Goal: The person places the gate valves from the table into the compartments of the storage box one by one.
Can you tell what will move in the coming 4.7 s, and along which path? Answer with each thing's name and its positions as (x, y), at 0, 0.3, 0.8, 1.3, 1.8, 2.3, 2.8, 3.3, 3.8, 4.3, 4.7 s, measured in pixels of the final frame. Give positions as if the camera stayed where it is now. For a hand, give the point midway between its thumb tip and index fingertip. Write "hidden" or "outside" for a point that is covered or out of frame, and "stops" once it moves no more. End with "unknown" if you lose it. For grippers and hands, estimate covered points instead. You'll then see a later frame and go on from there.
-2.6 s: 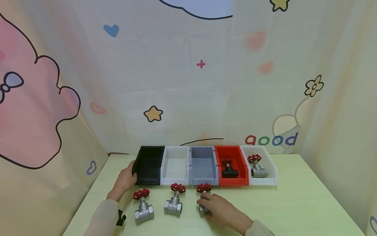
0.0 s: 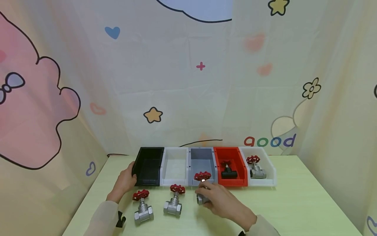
silver gate valve with red handwheel: (203, 188) (204, 185) (204, 177) (204, 172) (204, 167) (205, 165) (205, 165) (205, 165) (203, 167) stops
right hand: (200, 195) (201, 191) (201, 184) (201, 178) (201, 172) (201, 170) (201, 169) (200, 168) (199, 168) stops

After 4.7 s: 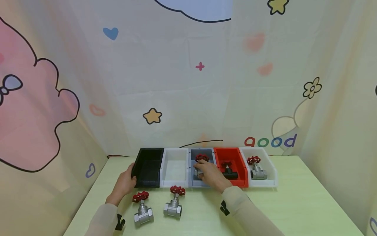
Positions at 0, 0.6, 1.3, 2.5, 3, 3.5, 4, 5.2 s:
right hand: (197, 168) (197, 167) (197, 170) (199, 170) (197, 167) (199, 162) (204, 161) (222, 158)

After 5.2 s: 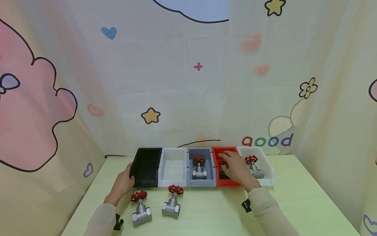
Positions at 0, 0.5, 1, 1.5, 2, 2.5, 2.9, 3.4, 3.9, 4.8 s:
right hand: (220, 158) (228, 157) (238, 154) (247, 156) (254, 159) (257, 161) (262, 163) (265, 164) stops

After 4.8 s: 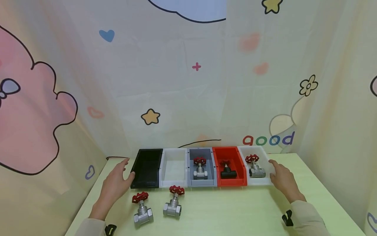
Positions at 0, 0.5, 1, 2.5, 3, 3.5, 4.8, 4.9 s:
left hand: (137, 162) (139, 166) (148, 173) (156, 203) (156, 207) (157, 210) stops

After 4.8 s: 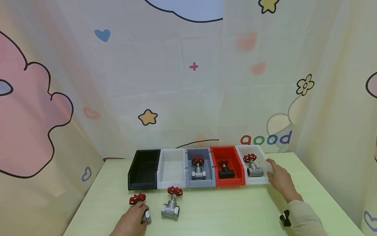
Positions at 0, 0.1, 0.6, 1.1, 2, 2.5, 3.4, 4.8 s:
silver gate valve with red handwheel: (140, 210) (140, 210) (140, 210) (138, 208) (137, 199) (138, 192) (139, 180) (141, 167)
left hand: (153, 211) (153, 212) (153, 213) (151, 210) (149, 200) (148, 195) (148, 183) (151, 169)

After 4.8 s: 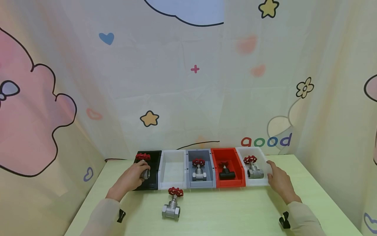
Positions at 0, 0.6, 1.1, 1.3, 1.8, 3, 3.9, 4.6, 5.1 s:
left hand: (152, 170) (153, 169) (154, 169) (154, 169) (155, 171) (155, 171) (158, 167) stops

